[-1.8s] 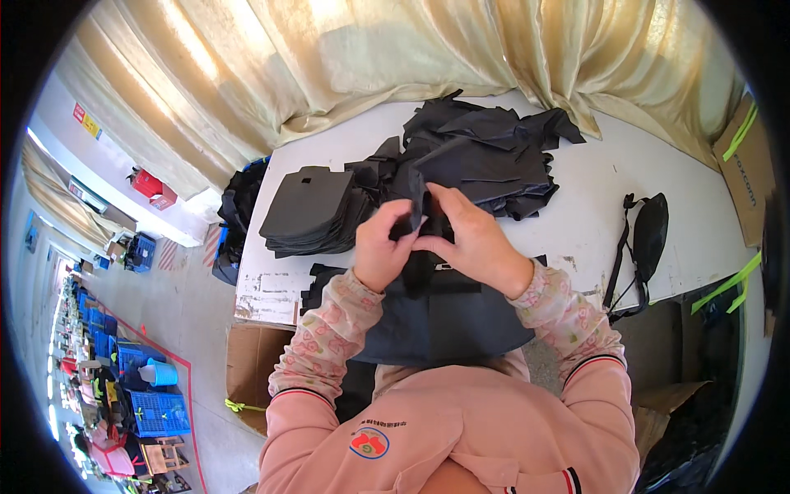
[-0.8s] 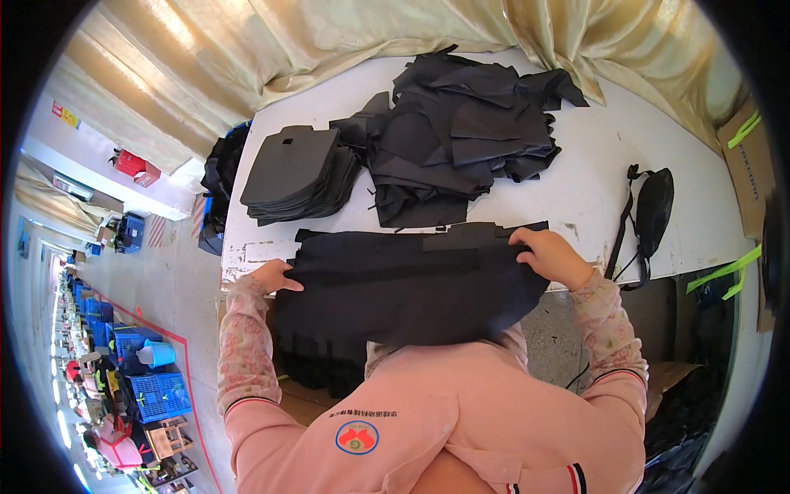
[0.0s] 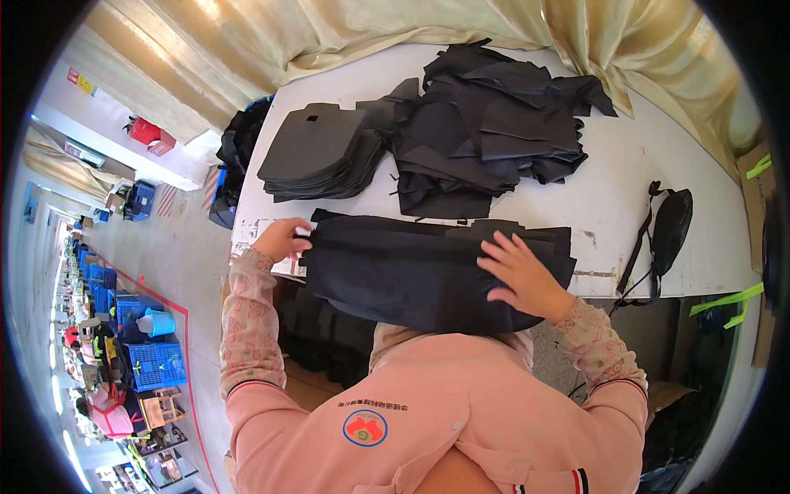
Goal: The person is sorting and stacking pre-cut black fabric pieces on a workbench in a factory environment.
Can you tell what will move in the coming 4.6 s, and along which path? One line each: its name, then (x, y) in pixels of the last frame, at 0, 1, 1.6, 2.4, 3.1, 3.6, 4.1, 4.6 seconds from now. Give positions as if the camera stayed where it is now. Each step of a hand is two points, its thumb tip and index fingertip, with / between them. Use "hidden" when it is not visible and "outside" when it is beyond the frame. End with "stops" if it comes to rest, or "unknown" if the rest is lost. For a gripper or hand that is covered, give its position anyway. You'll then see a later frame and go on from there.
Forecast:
black fabric piece with strap: (413, 278) (406, 280) (428, 289) (374, 275) (425, 284) stops
dark gray panel with square hole: (310, 143) (302, 142) (432, 247) (459, 280) (498, 280) (494, 285) (491, 284) (504, 282)
left hand: (309, 249)/(311, 237) (320, 162)/(315, 149) (393, 320)/(418, 285) (296, 219)/(296, 215) (456, 256)/(463, 233) (476, 273)/(500, 255) (483, 267)/(503, 241) (473, 321)/(491, 271)
right hand: (494, 301)/(481, 260) (434, 270)/(428, 266) (450, 214)/(447, 207) (488, 250)/(479, 227) (506, 270)/(504, 235) (510, 273)/(508, 242) (511, 272)/(509, 239) (512, 266)/(513, 234)

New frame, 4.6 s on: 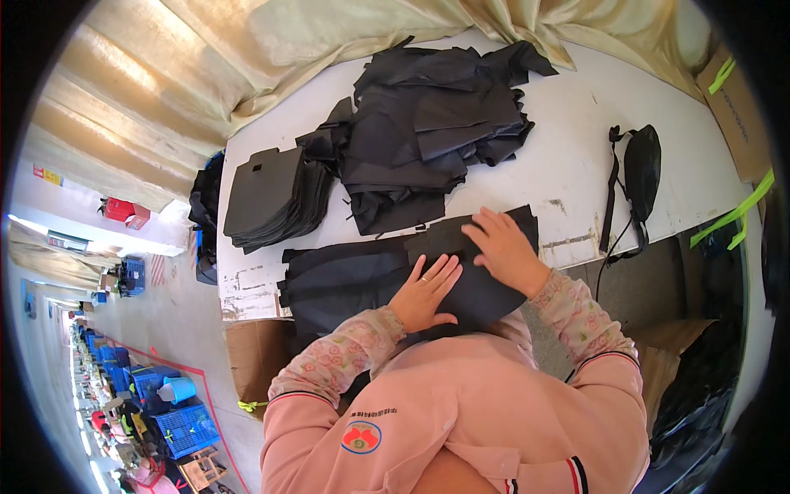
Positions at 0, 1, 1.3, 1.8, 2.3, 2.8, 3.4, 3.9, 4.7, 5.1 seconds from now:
black fabric piece with strap: hidden (396, 177) (340, 167) (350, 150) (348, 189) (344, 231) (402, 336) (408, 289) (383, 295) (380, 304)
left hand: (456, 322)/(461, 270) (405, 235)/(379, 206) (335, 166)/(336, 147) (382, 177)/(345, 102) (343, 178)/(325, 101) (326, 190)/(314, 169) (268, 316)/(268, 309) (320, 291)/(311, 284) (284, 265)/(282, 256) (318, 209)/(304, 190)
right hand: (480, 260)/(472, 228) (395, 238)/(378, 215) (390, 196)/(364, 149) (359, 127)/(361, 115) (373, 166)/(365, 143) (397, 222)/(403, 202) (527, 324)/(530, 312) (509, 243)/(512, 225) (464, 278)/(445, 243) (399, 249)/(389, 244)

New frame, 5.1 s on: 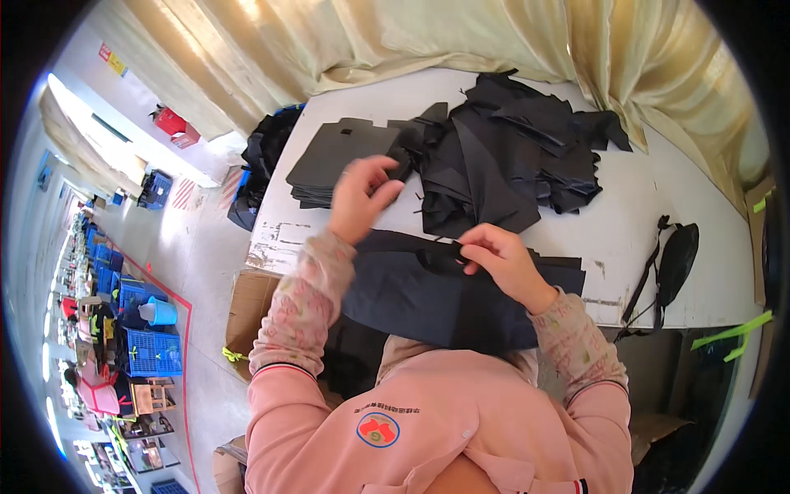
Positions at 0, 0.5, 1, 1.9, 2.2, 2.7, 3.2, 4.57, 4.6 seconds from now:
black fabric piece with strap: (438, 296) (420, 293) (454, 297) (546, 319) (423, 294) (446, 308) stops
dark gray panel with square hole: (338, 153) (336, 154) (438, 209) (459, 282) (508, 299) (514, 302) (509, 306) (556, 316) (556, 316)
black fabric piece with strap: (484, 183) (484, 183) (484, 183) (484, 183) (484, 183) (484, 183) (484, 183) (497, 191) (501, 188)
left hand: (399, 190)/(391, 167) (339, 186)/(336, 171) (363, 249)/(373, 226) (387, 237)/(387, 230) (266, 238)/(267, 227) (480, 274)/(491, 251) (495, 297)/(522, 276) (494, 161)/(494, 140) (484, 148)/(492, 136)
right hand: (468, 252)/(460, 244) (454, 271)/(448, 267) (463, 210)/(467, 208) (484, 264)/(470, 234) (528, 278)/(522, 253) (526, 290)/(520, 255) (526, 289)/(524, 262) (508, 136)/(512, 128) (513, 129)/(517, 119)

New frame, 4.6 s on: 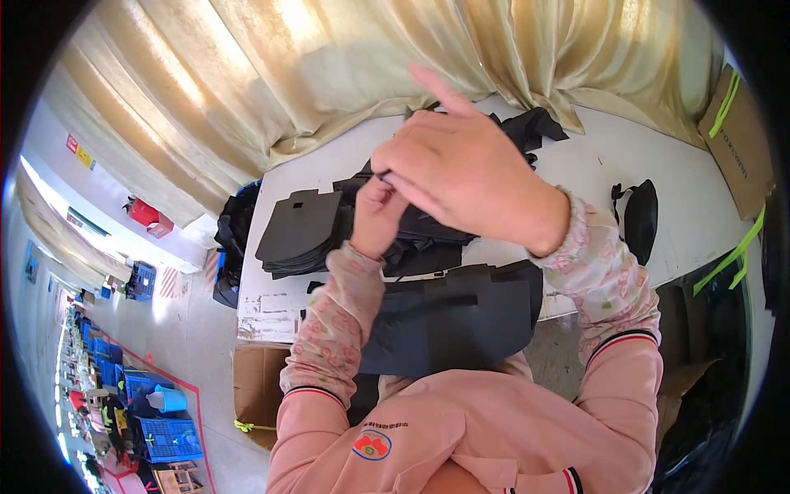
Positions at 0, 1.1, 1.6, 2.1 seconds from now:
black fabric piece with strap: (420, 222) (427, 303) (425, 334) (421, 331)
left hand: (409, 190)/(414, 177) (293, 292)/(301, 279) (332, 326)/(323, 321) (337, 323)/(327, 316)
right hand: (402, 175)/(397, 167) (570, 330)/(569, 317) (526, 296)/(529, 290) (474, 346)/(460, 308)

